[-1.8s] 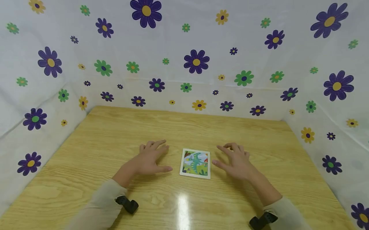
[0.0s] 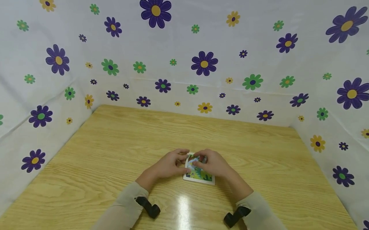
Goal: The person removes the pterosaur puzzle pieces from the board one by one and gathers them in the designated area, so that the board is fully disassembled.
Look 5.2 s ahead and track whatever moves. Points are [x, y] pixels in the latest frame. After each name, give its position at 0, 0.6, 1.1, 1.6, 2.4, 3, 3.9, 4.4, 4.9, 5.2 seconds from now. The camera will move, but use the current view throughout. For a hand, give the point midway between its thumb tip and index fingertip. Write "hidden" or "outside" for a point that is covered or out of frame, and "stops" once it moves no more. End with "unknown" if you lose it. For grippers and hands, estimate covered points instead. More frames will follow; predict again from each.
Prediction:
puzzle piece with brown tree trunk: [193, 158] [192, 158] [193, 158] [193, 157] [203, 157] [217, 157] [219, 159] stops
right hand: [194, 158] [193, 159] [193, 158] [193, 155] [206, 154] [220, 153] [221, 156] [220, 153] [208, 153] [198, 156]

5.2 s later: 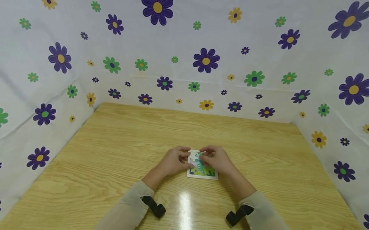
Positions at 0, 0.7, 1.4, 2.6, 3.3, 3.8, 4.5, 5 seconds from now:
puzzle piece with teal dinosaur head: [202, 157] [202, 157] [203, 156] [215, 152] [229, 153] [235, 154] stops
right hand: [200, 153] [198, 156] [199, 155] [216, 147] [229, 149] [235, 151] [234, 155] [232, 152]

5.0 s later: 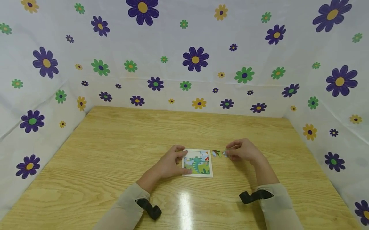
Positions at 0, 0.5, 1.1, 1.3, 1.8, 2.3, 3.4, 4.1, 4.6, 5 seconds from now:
pale blue puzzle corner piece with red spot: [205, 155] [205, 155] [205, 155] [205, 154] [205, 154] [210, 155] [226, 150] [238, 150] [243, 151] [243, 154]
right hand: [225, 149] [215, 148] [201, 156] [201, 157] [202, 154] [209, 151] [227, 146] [238, 147] [243, 149] [243, 153]

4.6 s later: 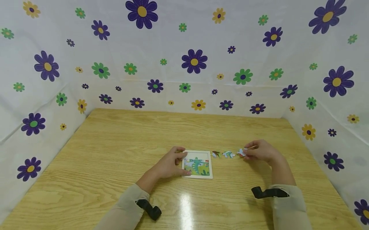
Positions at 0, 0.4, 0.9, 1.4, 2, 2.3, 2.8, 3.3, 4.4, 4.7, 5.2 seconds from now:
right hand: [243, 150] [243, 154] [243, 154] [231, 149] [218, 150] [213, 150] [204, 154] [195, 160] stops

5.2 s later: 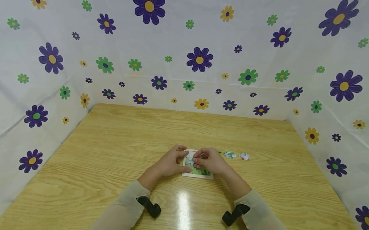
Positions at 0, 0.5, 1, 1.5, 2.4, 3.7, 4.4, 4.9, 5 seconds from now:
pale blue puzzle edge piece: [191, 162] [192, 161] [196, 159] [206, 158] [218, 163] stops
right hand: [195, 158] [195, 155] [200, 156] [209, 156] [220, 161] [207, 156] [199, 159] stops

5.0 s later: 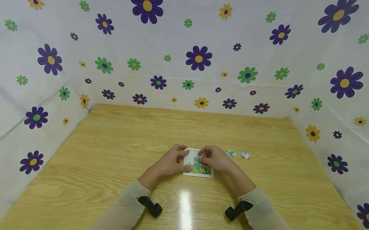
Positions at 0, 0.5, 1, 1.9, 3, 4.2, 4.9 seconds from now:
puzzle piece with teal dinosaur body: [198, 162] [199, 162] [202, 158] [213, 160] [228, 164] stops
right hand: [199, 156] [200, 155] [205, 152] [217, 156] [232, 160] [233, 160] [227, 156]

